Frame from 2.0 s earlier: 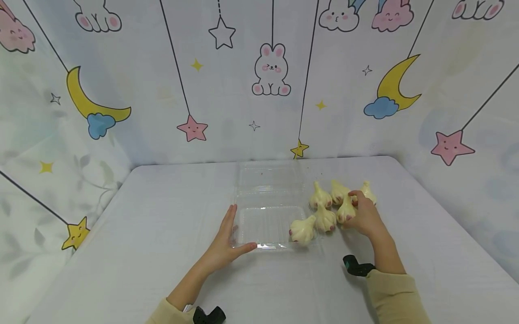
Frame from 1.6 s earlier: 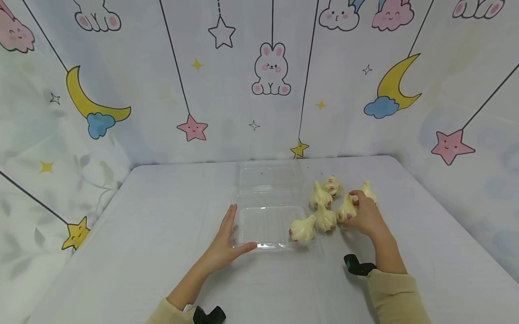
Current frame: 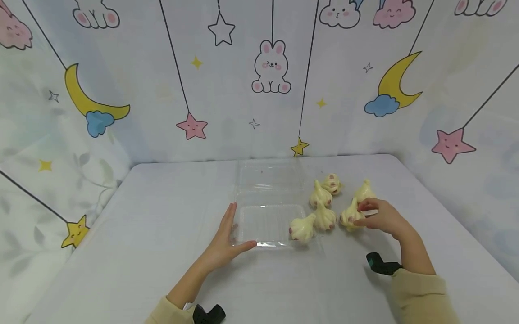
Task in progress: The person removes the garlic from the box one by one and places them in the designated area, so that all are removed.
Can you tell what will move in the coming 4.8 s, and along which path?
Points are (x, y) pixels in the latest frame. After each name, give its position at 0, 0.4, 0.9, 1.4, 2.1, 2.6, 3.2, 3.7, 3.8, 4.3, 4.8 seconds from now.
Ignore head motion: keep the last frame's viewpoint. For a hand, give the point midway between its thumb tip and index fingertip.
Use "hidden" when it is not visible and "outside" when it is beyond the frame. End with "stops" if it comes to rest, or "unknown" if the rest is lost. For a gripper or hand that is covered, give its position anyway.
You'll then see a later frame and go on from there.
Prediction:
garlic bulb: (331, 184) (331, 184) (331, 184) (331, 184) (331, 184) (330, 186) (332, 186) (338, 192) (338, 192) (342, 195) (343, 194)
right hand: (357, 218) (356, 218) (357, 212) (357, 194) (334, 175) (329, 175) (334, 184) (337, 188) (337, 188) (340, 186) (340, 183)

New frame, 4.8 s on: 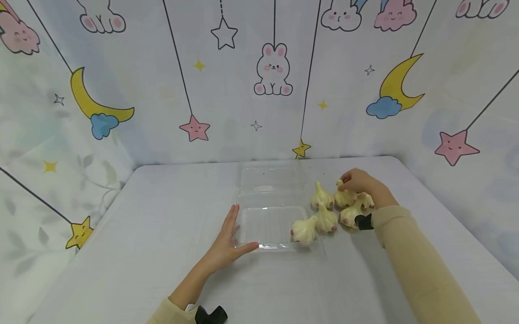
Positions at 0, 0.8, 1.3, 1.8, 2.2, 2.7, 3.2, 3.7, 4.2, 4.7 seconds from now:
garlic bulb: (303, 230) (303, 230) (303, 230) (303, 230) (303, 230) (303, 230) (303, 230) (303, 230) (296, 226) (293, 224)
right hand: (343, 185) (342, 186) (349, 174) (352, 179) (347, 191) (337, 205) (318, 222) (306, 227) (292, 225) (289, 222)

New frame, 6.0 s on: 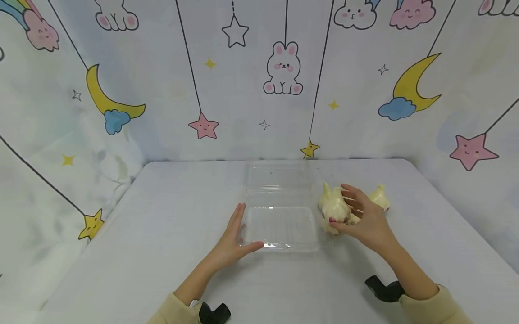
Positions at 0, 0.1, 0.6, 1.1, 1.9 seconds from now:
garlic bulb: (336, 208) (341, 207) (361, 209) (380, 206) (388, 216)
right hand: (338, 206) (343, 206) (363, 208) (386, 206) (391, 214)

